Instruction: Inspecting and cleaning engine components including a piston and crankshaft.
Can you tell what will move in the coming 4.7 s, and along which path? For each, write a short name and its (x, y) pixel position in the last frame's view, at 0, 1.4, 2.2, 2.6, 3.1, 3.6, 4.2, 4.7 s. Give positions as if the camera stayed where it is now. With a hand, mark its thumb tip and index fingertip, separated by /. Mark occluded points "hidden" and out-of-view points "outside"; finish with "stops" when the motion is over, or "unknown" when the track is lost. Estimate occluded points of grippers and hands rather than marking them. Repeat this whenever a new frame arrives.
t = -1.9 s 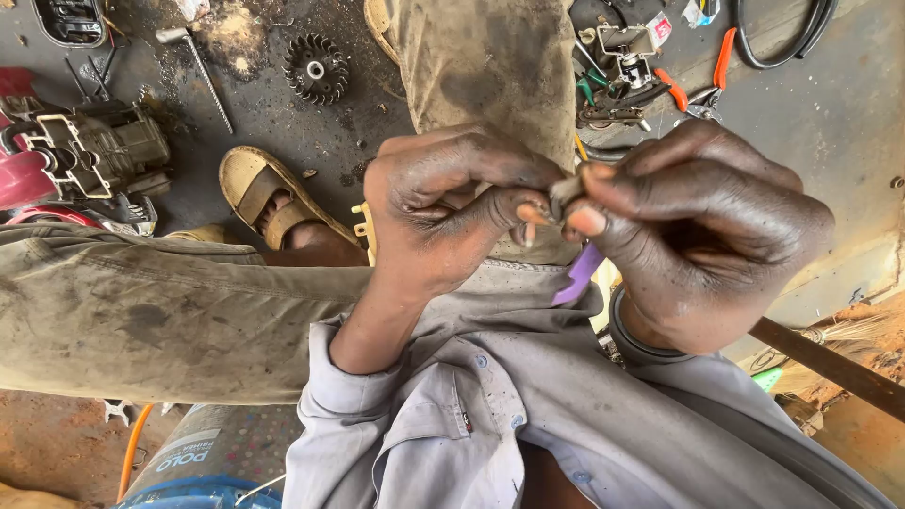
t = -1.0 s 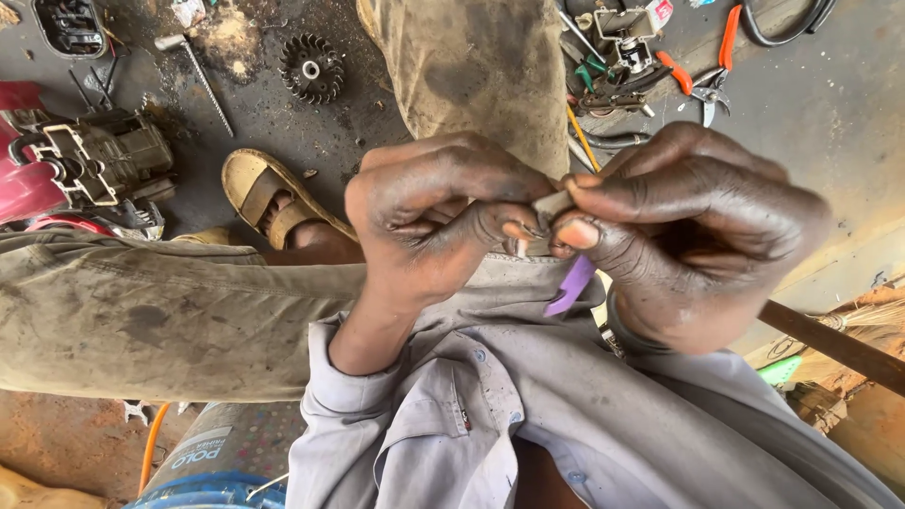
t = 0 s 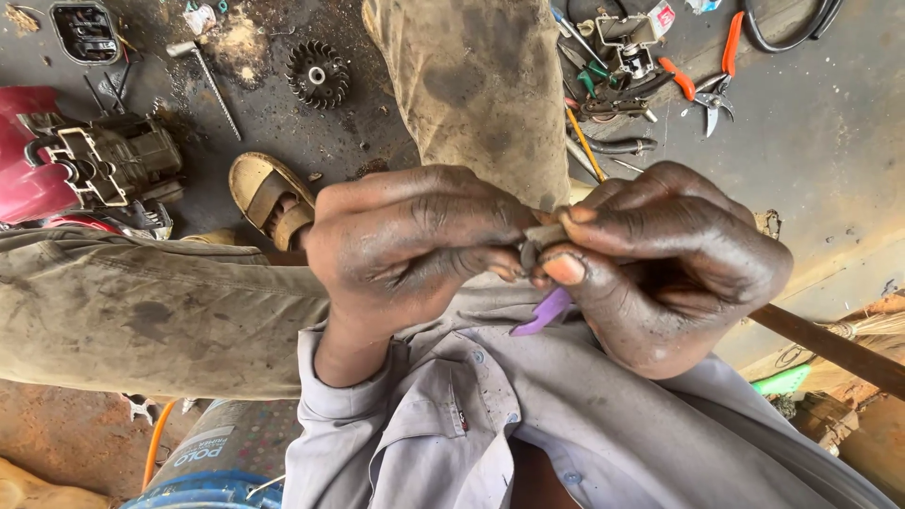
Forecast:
small knife with purple handle: (556, 294) (536, 308) (550, 320) (552, 301) (539, 331) (552, 334) (540, 289) (537, 278)
small dark engine valve: (527, 256) (512, 279) (513, 294) (521, 263) (507, 300) (516, 309) (514, 295) (513, 284)
left hand: (527, 265)/(516, 220) (519, 289)/(509, 242) (498, 291)/(513, 258) (500, 282)/(501, 237) (480, 297)/(500, 281) (491, 317)/(508, 290) (485, 293)/(510, 267) (489, 278)/(510, 258)
right hand: (565, 245)/(597, 223) (544, 270)/(573, 252) (549, 284)/(567, 265) (548, 257)/(577, 236) (532, 296)/(553, 273) (555, 308)/(575, 269) (564, 283)/(576, 270) (553, 266)/(576, 254)

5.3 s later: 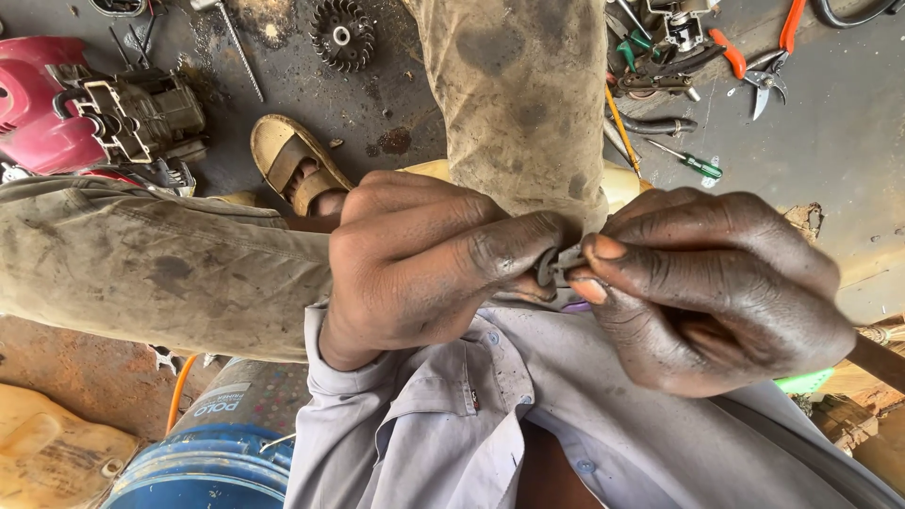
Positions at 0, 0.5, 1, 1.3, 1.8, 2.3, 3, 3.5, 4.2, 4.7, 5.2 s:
small knife with purple handle: (574, 260) (587, 259) (575, 302) (567, 271) (569, 256) (555, 240) (663, 193) (594, 217) (588, 228) (584, 235) (667, 217)
small dark engine valve: (547, 267) (562, 268) (550, 303) (543, 273) (545, 258) (531, 236) hidden hidden hidden hidden hidden
left hand: (551, 274)/(557, 220) (563, 269)/(575, 216) (549, 312)/(557, 277) (537, 257)/(556, 248) (560, 285)/(554, 221) (522, 244)/(522, 205) (489, 194)/(463, 187) (398, 90)/(377, 41) (330, 63)/(317, 35) (298, 66)/(283, 44) (276, 75)/(267, 69)
right hand: (575, 268)/(615, 243) (603, 273)/(638, 256) (576, 302)/(617, 291) (599, 261)/(620, 254) (589, 255)/(614, 244) (571, 239)/(592, 214) (701, 103)/(718, 117) (609, 193)/(612, 190) (661, 148)/(638, 154) (619, 230)/(592, 223) (609, 254)/(579, 231)

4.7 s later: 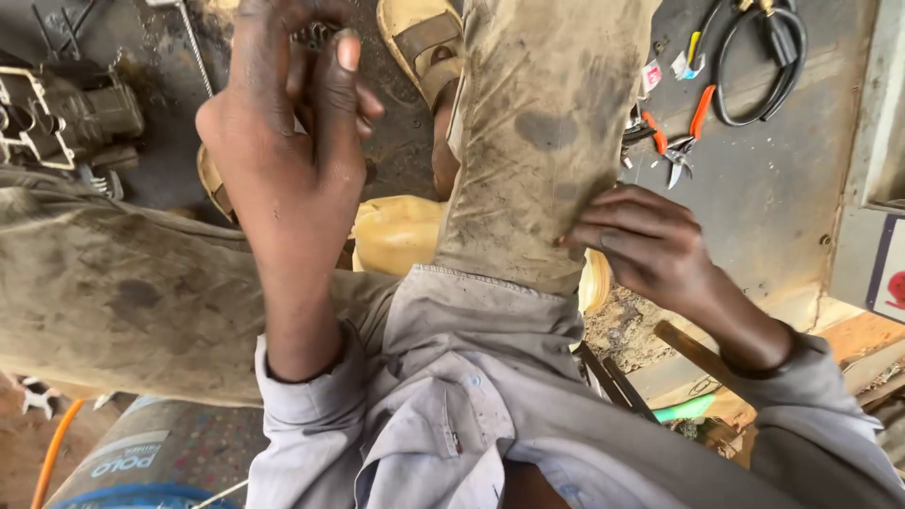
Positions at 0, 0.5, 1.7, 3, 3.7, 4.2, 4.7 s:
small knife with purple handle: (561, 243) (632, 229) hidden hidden (621, 117) (714, 190) (706, 126)
left hand: (338, 38)/(332, 11) (321, 41)/(312, 33) (372, 59)/(346, 46) (346, 76)/(299, 98) (328, 85)/(295, 72) (487, 134)/(475, 96) (512, 198)/(524, 155)
right hand: (591, 239)/(571, 232) (579, 263)/(554, 240) (697, 90)/(689, 89) (743, 67)/(742, 48) (647, 164)/(624, 137) (717, 212)/(729, 158) (743, 129)/(742, 104)

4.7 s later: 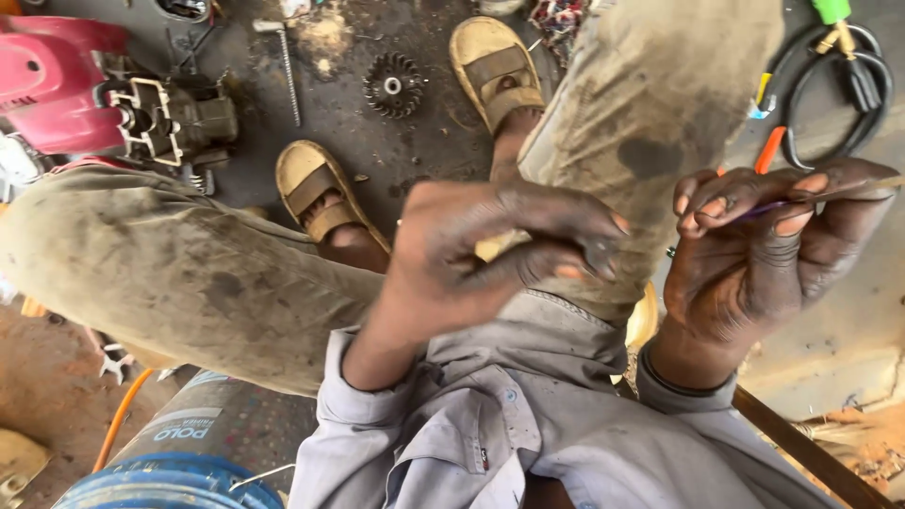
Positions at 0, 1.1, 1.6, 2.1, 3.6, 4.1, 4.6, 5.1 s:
small knife with purple handle: (764, 209) (698, 203) (654, 210) (626, 215) (564, 157) (560, 165) (557, 172) (554, 165)
left hand: (581, 254)/(597, 221) (457, 123)/(452, 110) (395, 127)/(380, 104) (397, 137)/(380, 94) unknown
right hand: (799, 217)/(801, 194) (701, 206)/(728, 192) unknown

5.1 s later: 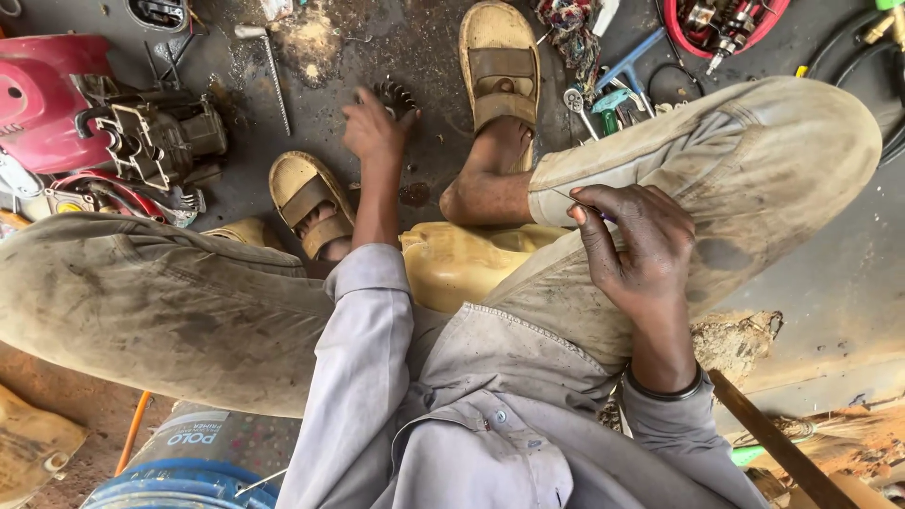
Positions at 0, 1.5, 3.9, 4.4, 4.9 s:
small knife with purple handle: (594, 211) (586, 222) hidden outside (668, 80)
piston with connecting rod and crankshaft: (735, 24) (735, 24) (765, 47) (709, 71) (550, 138)
left hand: (416, 121)/(354, 89) (386, 105)/(373, 129) (518, 66)/(469, 51) (616, 181)/(566, 108) (648, 198)/(533, 56)
right hand: (577, 205)/(584, 195) (572, 217)/(580, 214) (780, 55)/(790, 44) outside (581, 141)/(556, 85)

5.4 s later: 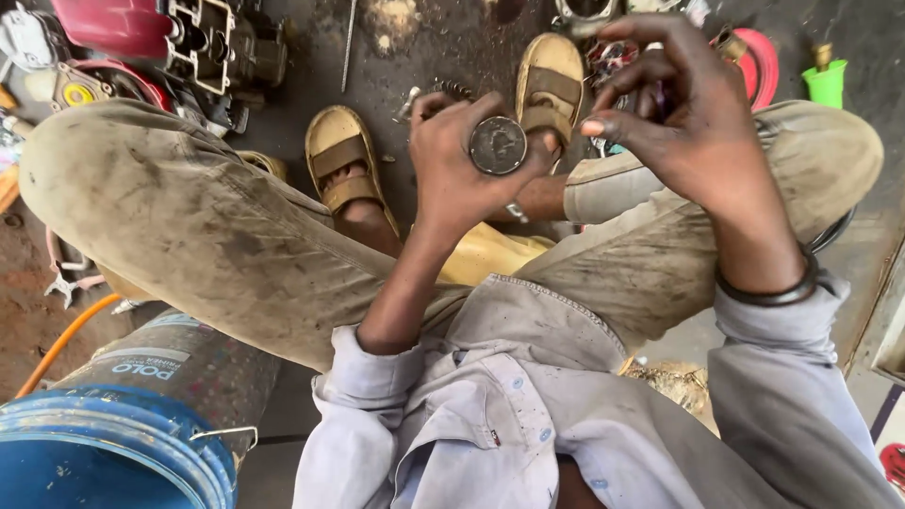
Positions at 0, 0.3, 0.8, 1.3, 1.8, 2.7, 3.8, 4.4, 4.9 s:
small knife with purple handle: (653, 93) (562, 114) (529, 127) (518, 122) (520, 146) (530, 153) (530, 199) hidden hidden
piston with connecting rod and crankshaft: (496, 146) (502, 139) (516, 152) (516, 164) (518, 180) (524, 193) (530, 226) (534, 230) (534, 207)
left hand: (550, 152)/(511, 120) (537, 138)/(514, 112) (543, 147)/(515, 114) (538, 154)/(511, 116) (539, 174)/(520, 130) (547, 191)/(535, 153) (534, 231)/(552, 189) (532, 249)/(551, 213) (542, 221)/(554, 181)
right hand: (587, 121)/(608, 33) (591, 121)/(569, 93) (542, 143)/(534, 103) (528, 140)/(530, 111) (534, 166)/(530, 132) (549, 165)/(540, 145) (557, 200)/(542, 181) (576, 213)/(547, 185) (580, 213)/(562, 194)

